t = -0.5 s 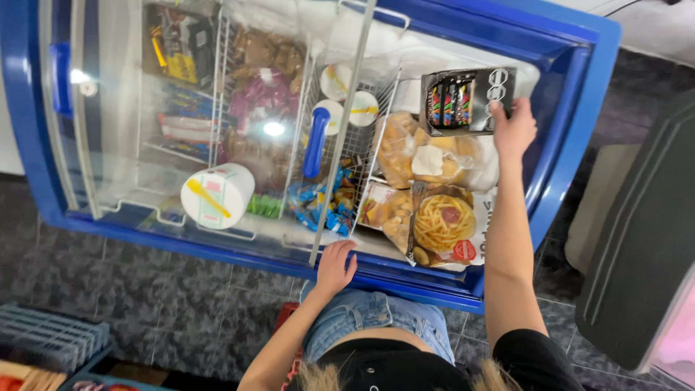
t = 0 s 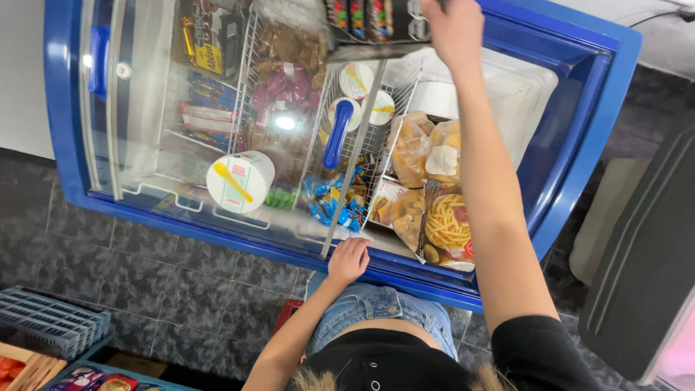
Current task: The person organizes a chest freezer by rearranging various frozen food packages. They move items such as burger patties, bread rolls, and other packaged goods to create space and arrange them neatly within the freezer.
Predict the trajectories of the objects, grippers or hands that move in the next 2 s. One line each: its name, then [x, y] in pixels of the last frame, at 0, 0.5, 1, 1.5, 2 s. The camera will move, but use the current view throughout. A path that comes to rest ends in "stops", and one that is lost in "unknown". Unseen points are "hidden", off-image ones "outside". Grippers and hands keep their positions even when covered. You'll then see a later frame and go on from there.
black box of ice cream bars: [378, 24] [320, 53] stops

